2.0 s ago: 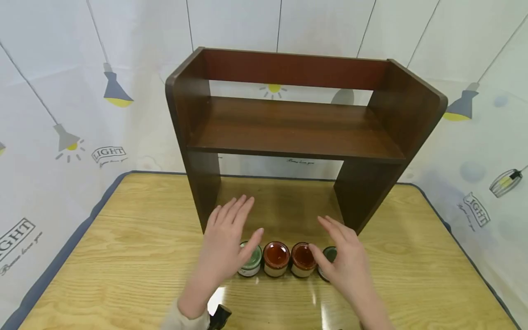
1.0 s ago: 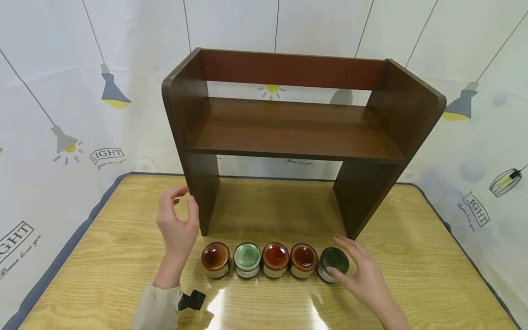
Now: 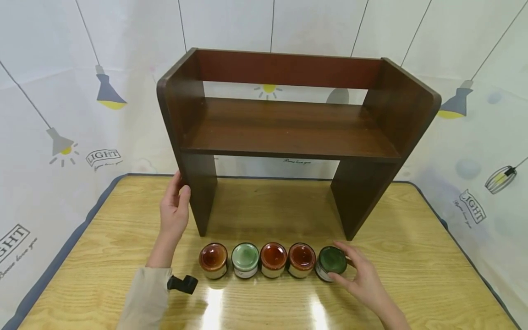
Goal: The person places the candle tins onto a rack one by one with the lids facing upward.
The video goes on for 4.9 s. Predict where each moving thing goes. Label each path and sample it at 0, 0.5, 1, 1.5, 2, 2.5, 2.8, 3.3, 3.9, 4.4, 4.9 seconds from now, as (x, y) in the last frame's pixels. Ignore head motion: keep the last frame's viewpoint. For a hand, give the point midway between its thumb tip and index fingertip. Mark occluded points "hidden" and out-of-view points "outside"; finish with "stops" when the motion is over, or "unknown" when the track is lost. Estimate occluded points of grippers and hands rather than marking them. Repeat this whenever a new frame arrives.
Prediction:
dark green candle jar with white label: (331, 263) (331, 263) (330, 263) (331, 263) (335, 259) (339, 250) (336, 242) (336, 232) (333, 220) (325, 204) (320, 191)
right hand: (328, 254) (327, 255) (325, 258) (325, 261) (329, 256) (334, 247) (332, 239) (332, 230) (329, 219) (320, 205) (315, 193)

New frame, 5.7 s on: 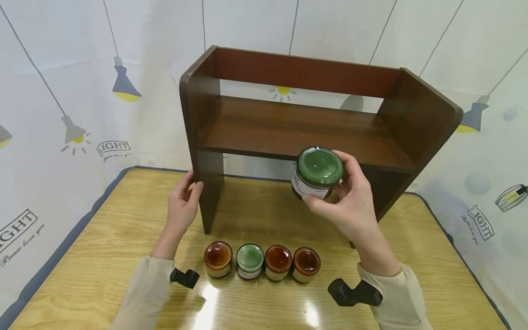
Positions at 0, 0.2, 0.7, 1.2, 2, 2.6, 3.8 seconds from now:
dark green candle jar with white label: (317, 174) (309, 171) (295, 152) (284, 128) (255, 104) (242, 106) (228, 113)
right hand: (312, 176) (305, 172) (295, 155) (286, 132) (261, 103) (240, 99) (226, 107)

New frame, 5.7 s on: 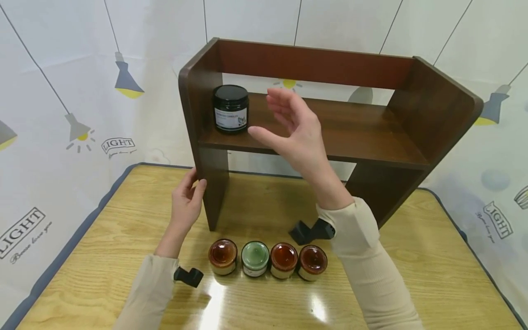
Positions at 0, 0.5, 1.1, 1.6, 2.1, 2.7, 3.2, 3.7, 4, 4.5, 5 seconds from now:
right hand: (261, 115) (269, 133) (282, 167) (289, 187) (294, 200) (301, 215) (308, 230) (313, 241) (314, 248) (310, 256) (308, 260)

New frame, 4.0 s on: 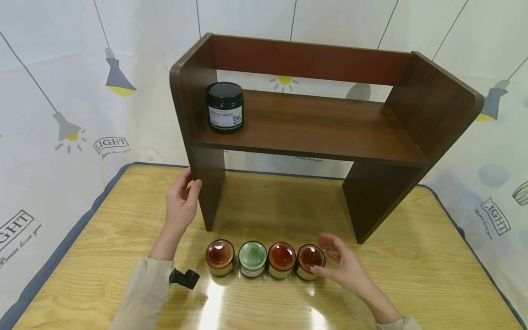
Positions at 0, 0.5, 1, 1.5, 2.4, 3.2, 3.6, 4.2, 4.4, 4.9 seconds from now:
amber candle jar with tan label: (310, 261) (310, 261) (310, 261) (311, 261) (320, 254) (324, 245) (323, 237) (322, 227) (321, 225) (321, 209)
right hand: (312, 248) (308, 255) (306, 259) (305, 259) (314, 252) (316, 243) (316, 235) (315, 226) (314, 224) (314, 210)

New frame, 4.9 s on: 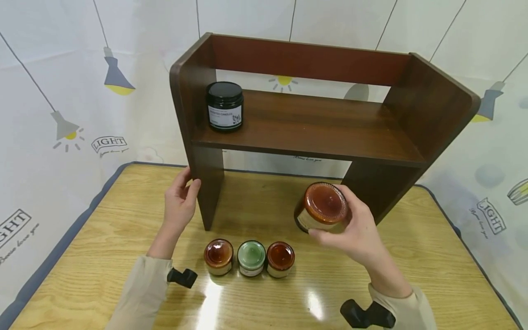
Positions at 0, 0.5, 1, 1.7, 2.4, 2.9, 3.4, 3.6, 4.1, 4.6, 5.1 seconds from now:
amber candle jar with tan label: (321, 208) (318, 196) (318, 182) (316, 166) (313, 141) (314, 132) (303, 132) (303, 128) (287, 118) (277, 110) (273, 109)
right hand: (313, 209) (310, 199) (309, 187) (306, 170) (313, 146) (319, 135) (312, 125) (305, 118) (282, 105) (271, 99) (267, 101)

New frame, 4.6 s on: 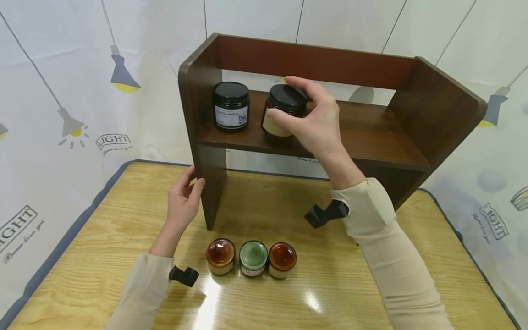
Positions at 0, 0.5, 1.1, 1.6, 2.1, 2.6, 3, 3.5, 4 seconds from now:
amber candle jar with tan label: (284, 111) (279, 111) (275, 109) stops
right hand: (278, 100) (273, 102) (269, 102) (269, 100) (282, 98) (291, 111) (292, 122) (289, 142) (288, 165)

